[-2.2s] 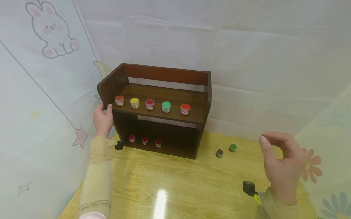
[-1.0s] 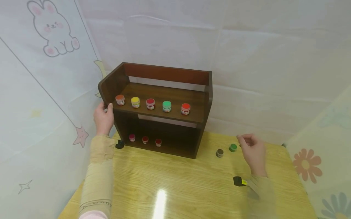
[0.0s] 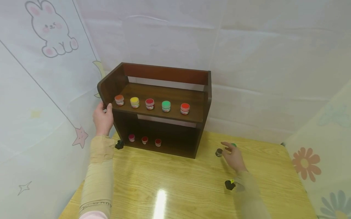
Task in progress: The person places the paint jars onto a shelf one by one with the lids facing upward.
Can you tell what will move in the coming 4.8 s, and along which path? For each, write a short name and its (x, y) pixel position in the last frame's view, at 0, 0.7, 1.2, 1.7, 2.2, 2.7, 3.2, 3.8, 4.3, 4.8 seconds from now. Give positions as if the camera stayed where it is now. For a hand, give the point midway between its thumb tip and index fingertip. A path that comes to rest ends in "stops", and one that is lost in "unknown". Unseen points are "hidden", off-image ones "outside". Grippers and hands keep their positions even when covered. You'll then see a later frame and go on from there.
small dark brown paint jar: (219, 153) (220, 152) (220, 153) (221, 154) (222, 153) (223, 149) (223, 145) (225, 141) (227, 136) (227, 130)
right hand: (227, 148) (223, 152) (223, 154) (224, 155) (225, 154) (225, 150) (225, 146) (226, 141) (229, 136) (229, 130)

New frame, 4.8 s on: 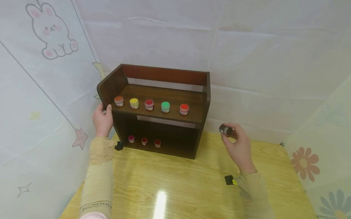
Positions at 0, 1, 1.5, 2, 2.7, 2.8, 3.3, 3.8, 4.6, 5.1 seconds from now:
small dark brown paint jar: (226, 130) (226, 124) (224, 125) (213, 128) (194, 134) (192, 135) (180, 141) (179, 142) (175, 142) (173, 145)
right hand: (228, 130) (229, 125) (227, 126) (214, 130) (194, 136) (192, 138) (182, 144) (180, 144) (177, 143) (175, 146)

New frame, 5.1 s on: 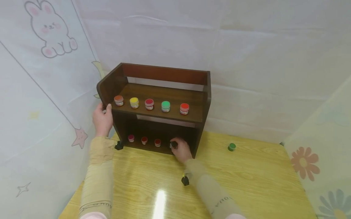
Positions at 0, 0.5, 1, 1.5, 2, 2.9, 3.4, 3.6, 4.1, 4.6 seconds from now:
right hand: (175, 145) (173, 147) (174, 146) (173, 141) (168, 136) (178, 131) (201, 130) (214, 131) (246, 130) (269, 126)

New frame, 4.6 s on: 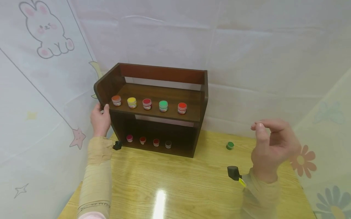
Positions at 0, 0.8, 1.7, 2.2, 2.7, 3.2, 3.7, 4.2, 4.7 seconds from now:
right hand: (265, 124) (259, 114) (242, 129) (234, 140) (232, 145) (232, 147) (232, 149) (231, 149) (231, 146)

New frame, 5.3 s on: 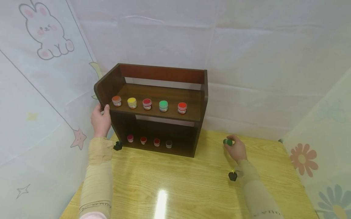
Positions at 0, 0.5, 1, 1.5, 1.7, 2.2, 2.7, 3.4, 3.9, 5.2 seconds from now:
small dark green paint jar: (228, 142) (228, 137) (227, 134) (225, 130) (225, 129) (225, 124) (225, 121) (224, 114) (221, 115) (197, 130)
right hand: (231, 142) (230, 137) (228, 133) (227, 131) (226, 129) (226, 124) (225, 119) (226, 115) (224, 116) (198, 132)

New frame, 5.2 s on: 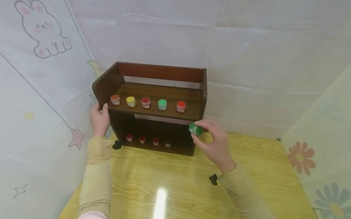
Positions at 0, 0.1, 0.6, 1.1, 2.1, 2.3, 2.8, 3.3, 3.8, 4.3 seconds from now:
small dark green paint jar: (196, 129) (193, 131) (183, 137) (179, 139) (178, 140) (179, 141) stops
right hand: (197, 131) (195, 133) (185, 139) (180, 140) (181, 140) (181, 142) (181, 145) stops

